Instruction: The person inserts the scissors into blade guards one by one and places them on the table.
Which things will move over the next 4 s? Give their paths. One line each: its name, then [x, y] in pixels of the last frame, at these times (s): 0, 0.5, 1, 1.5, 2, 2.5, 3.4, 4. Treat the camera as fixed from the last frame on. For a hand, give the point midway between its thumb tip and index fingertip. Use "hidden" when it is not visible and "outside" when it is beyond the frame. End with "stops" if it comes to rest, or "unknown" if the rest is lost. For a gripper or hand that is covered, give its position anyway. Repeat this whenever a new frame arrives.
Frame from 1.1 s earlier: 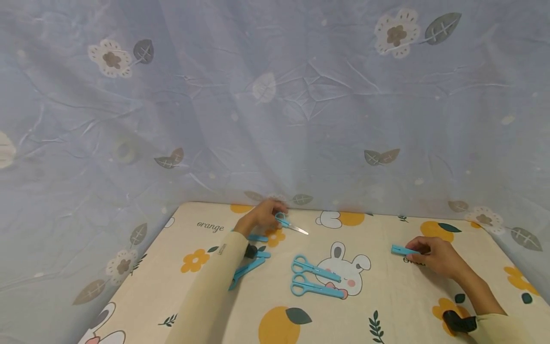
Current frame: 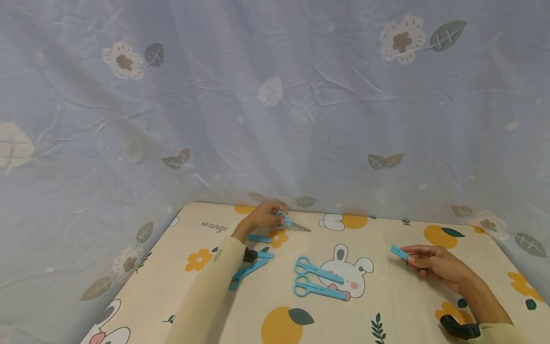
blue-handled scissors: [288, 223] [289, 222] [292, 233] [297, 236] [304, 235] [309, 240] stops
blue blade guard: [401, 253] [398, 254] [383, 255] [368, 251] [360, 248] [358, 250] [349, 251] [347, 249]
left hand: [285, 218] [285, 218] [286, 226] [290, 228] [298, 228] [302, 233] [304, 235] [307, 232]
right hand: [400, 253] [396, 254] [382, 254] [367, 248] [360, 246] [357, 248] [350, 250] [348, 247]

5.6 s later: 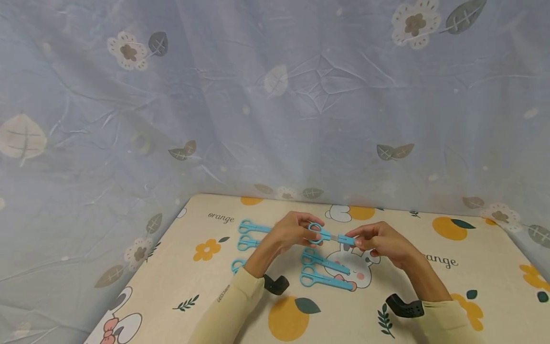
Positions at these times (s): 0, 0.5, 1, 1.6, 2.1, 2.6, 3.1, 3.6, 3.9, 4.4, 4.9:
blue blade guard: [348, 241] [347, 243] [346, 244] [345, 245] [343, 246] [339, 241] [338, 240] [338, 240] [337, 241] stops
left hand: [320, 231] [323, 233] [324, 235] [326, 237] [327, 239] [323, 230] [315, 228] [310, 228] [308, 229] stops

